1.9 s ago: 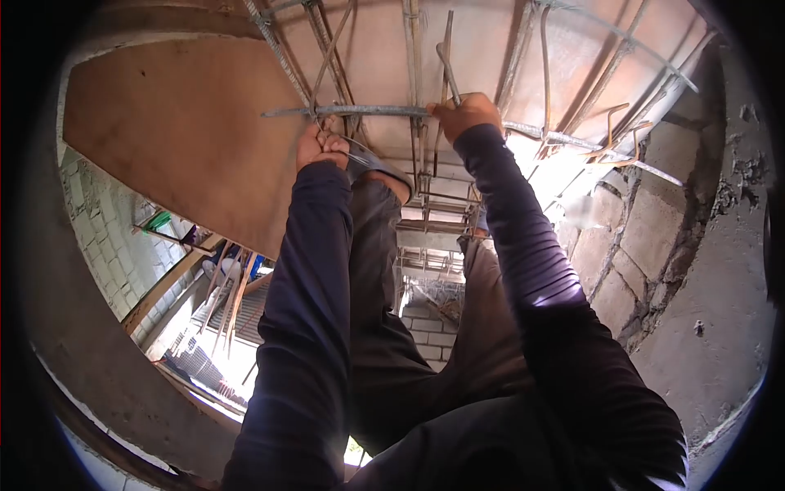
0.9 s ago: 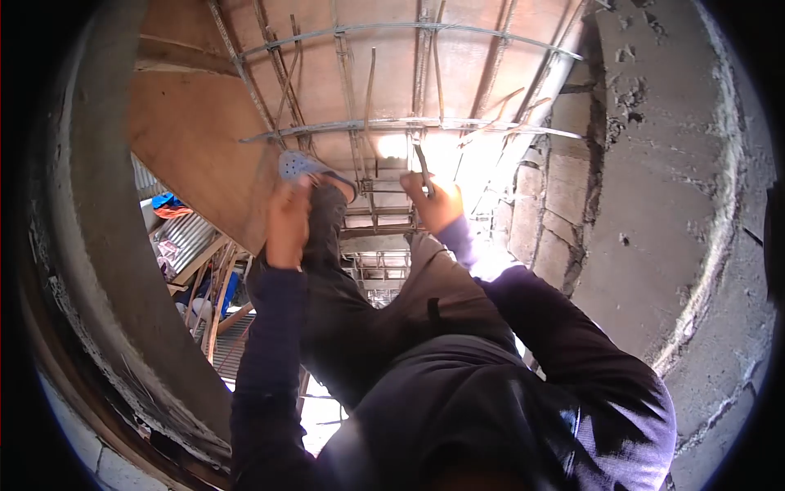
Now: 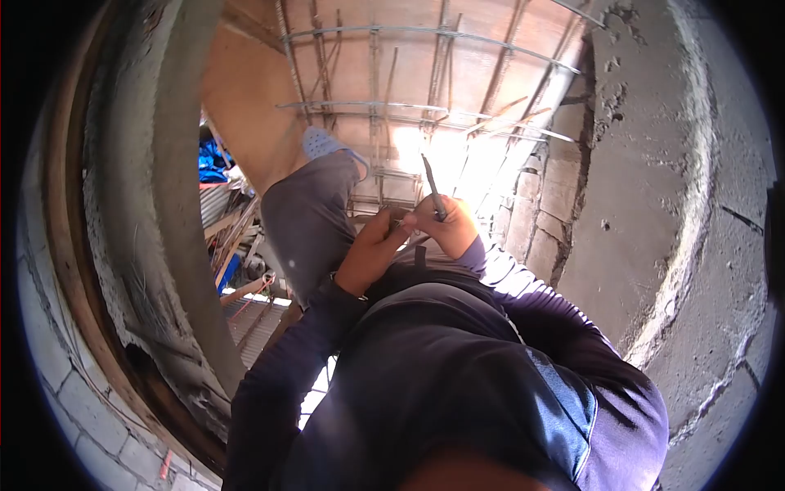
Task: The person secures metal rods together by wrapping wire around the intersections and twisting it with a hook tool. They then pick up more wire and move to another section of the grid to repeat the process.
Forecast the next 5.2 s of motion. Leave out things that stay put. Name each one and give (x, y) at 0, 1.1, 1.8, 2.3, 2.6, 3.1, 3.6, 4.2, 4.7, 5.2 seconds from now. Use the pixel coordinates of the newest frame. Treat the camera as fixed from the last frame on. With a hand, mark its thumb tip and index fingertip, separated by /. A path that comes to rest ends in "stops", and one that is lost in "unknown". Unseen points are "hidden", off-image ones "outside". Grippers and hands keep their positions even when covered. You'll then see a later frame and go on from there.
metal hook tool: (434, 191) (358, 133) (357, 98) (351, 136) (347, 128) (343, 131) (339, 133) (349, 125) (365, 132) (343, 117)
bunch of thin tie wires: (395, 223) (286, 133) (311, 117) (307, 115) (308, 116) (307, 117) (306, 117) (291, 126) (289, 156) (302, 151)
left hand: (411, 221)/(416, 222) (279, 122)/(284, 122) (288, 103)/(297, 98) (289, 106)/(299, 100) (288, 106)/(294, 100) (289, 106)/(297, 100) (288, 107)/(297, 100) (284, 115)/(289, 109) (298, 154)/(299, 158) (315, 149)/(316, 148)
right hand: (406, 222)/(417, 225) (352, 129)/(348, 135) (348, 91)/(343, 98) (342, 134)/(344, 134) (342, 131)/(345, 129) (329, 123)/(335, 121) (337, 136)/(341, 139) (341, 129)/(342, 132) (354, 152)/(355, 147) (321, 130)/(330, 124)

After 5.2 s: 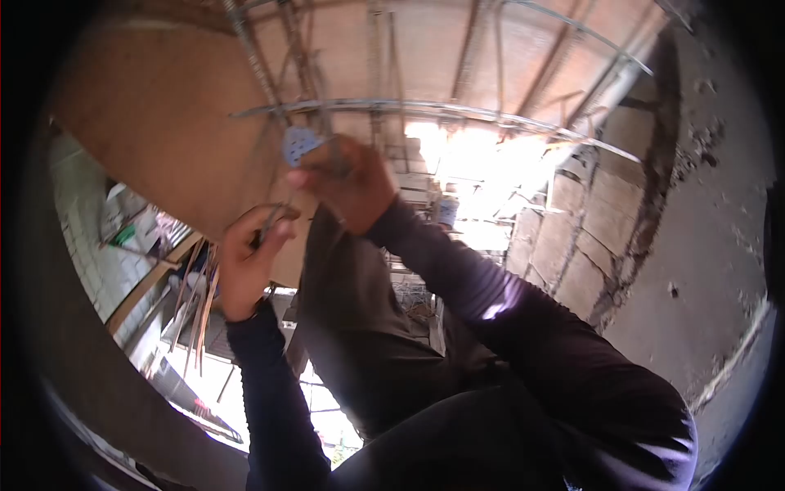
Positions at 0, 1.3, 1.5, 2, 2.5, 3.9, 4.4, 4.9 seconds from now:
metal hook tool: (334, 153) (341, 136) (338, 132) (341, 131) (343, 128) (340, 150) (337, 144) (340, 140)
bunch of thin tie wires: (266, 228) (308, 138) (314, 138) (311, 132) (308, 134) (330, 137) hidden hidden
left hand: (288, 222)/(292, 216) (309, 119)/(312, 122) (311, 124)/(319, 124) (309, 119)/(312, 123) (309, 122)/(314, 130) (326, 118)/(335, 123) (326, 116)/(336, 121) (326, 119)/(333, 127)
right hand: (292, 190)/(309, 169) (349, 152)/(351, 144) (344, 147)/(346, 140) (343, 138)/(347, 137) (345, 132)/(341, 142) (335, 171)/(355, 173) (333, 147)/(332, 156) (333, 160)/(337, 167)

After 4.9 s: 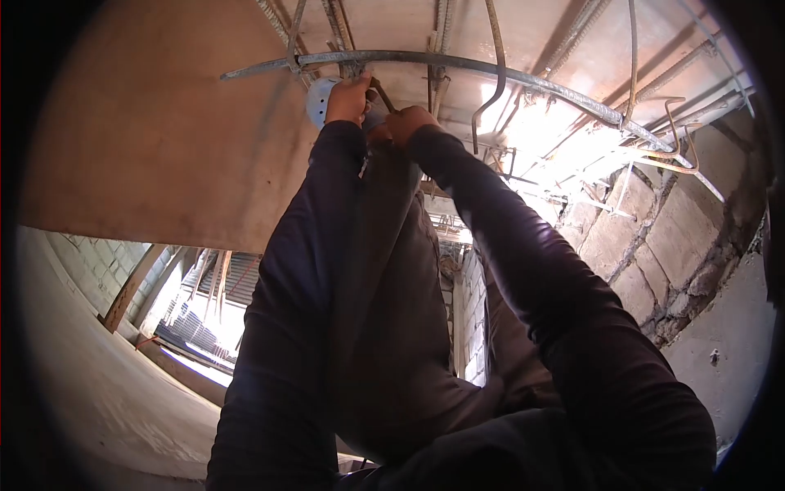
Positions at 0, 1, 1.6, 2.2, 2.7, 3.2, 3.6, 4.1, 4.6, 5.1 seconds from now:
metal hook tool: (386, 102) (390, 98) (387, 78) (378, 93) (366, 96) (383, 100) (451, 209) (550, 273) hidden hidden
bunch of thin tie wires: hidden hidden (308, 88) (310, 93) (282, 127) (249, 136) (238, 89) (232, 83) hidden hidden
left hand: (366, 71)/(376, 83) (365, 58)/(363, 75) (362, 80)/(343, 85) (365, 77)/(342, 84) (306, 107)/(300, 125) (283, 107)/(267, 113) (322, 102)/(273, 62) (318, 80)/(261, 66) unknown
right hand: (376, 129)/(380, 137) (381, 127)/(386, 123) (379, 108)/(393, 94) (377, 119)/(395, 120) (374, 104)/(363, 121) (393, 107)/(396, 127) (433, 187)/(451, 219) (552, 293)/(549, 309) unknown

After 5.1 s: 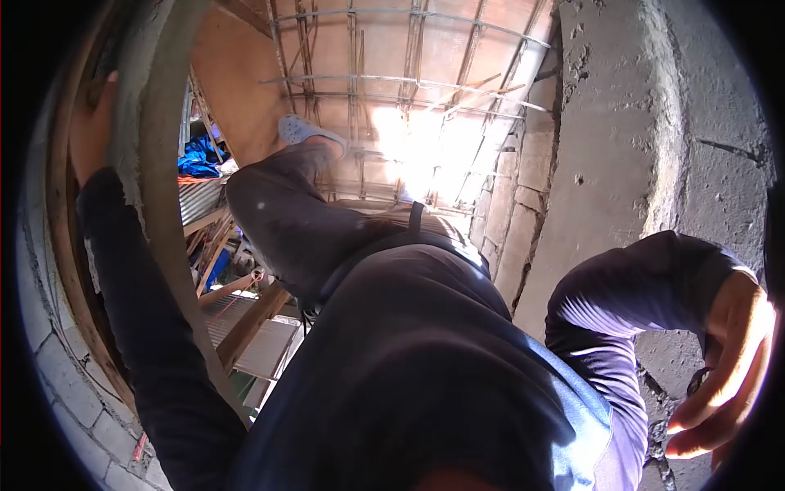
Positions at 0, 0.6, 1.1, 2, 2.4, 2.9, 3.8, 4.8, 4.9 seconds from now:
metal hook tool: (530, 112) (486, 124) (475, 196) (472, 204) (471, 208) (474, 215) (468, 226) (375, 228) (371, 232)
left hand: (114, 76)/(99, 77) (127, 95)/(112, 95) (121, 97)/(108, 99) (111, 105)/(103, 109) (114, 101)/(104, 102) (118, 99)/(107, 100) (121, 97)/(108, 95) (178, 6)/outside (185, 3)/outside

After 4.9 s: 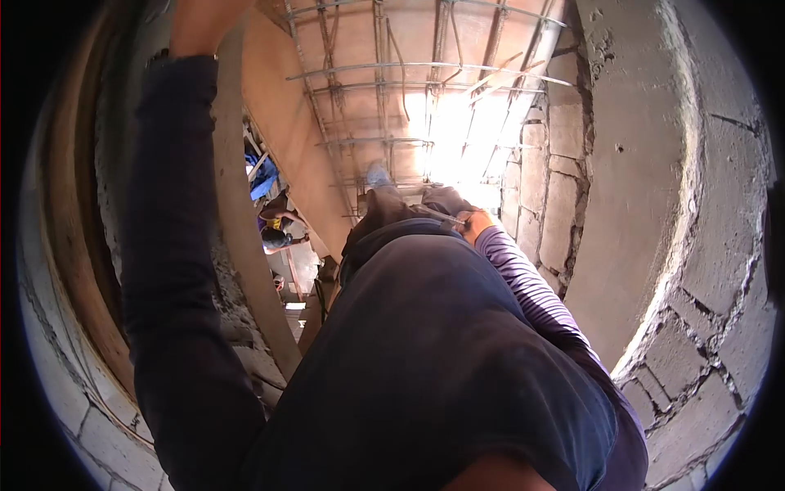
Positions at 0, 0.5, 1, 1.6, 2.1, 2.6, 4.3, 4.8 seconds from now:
metal hook tool: (446, 217) (461, 216) (475, 211) (516, 165) (557, 116) (523, 65) (323, 8) (319, 24)
right hand: (454, 230)/(457, 228) (463, 226)/(470, 229) (476, 218)/(481, 221) (503, 187)/(508, 181) (552, 134)/(556, 131) (523, 81)/(520, 79) (322, 19)/(327, 20) unknown

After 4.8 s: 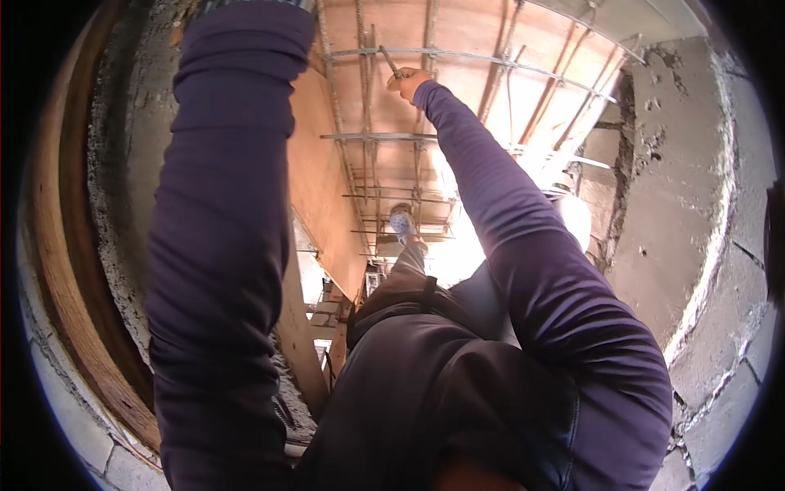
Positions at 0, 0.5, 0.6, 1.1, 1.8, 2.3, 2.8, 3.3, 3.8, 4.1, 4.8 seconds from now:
metal hook tool: (382, 120) (443, 422) (439, 461) (481, 440) (641, 303) (613, 332) (627, 344) (653, 365) (629, 363) (631, 350) (644, 360)
bunch of thin tie wires: hidden hidden hidden hidden hidden (573, 373) (567, 362) (580, 385) (574, 368) (573, 363) (521, 361)

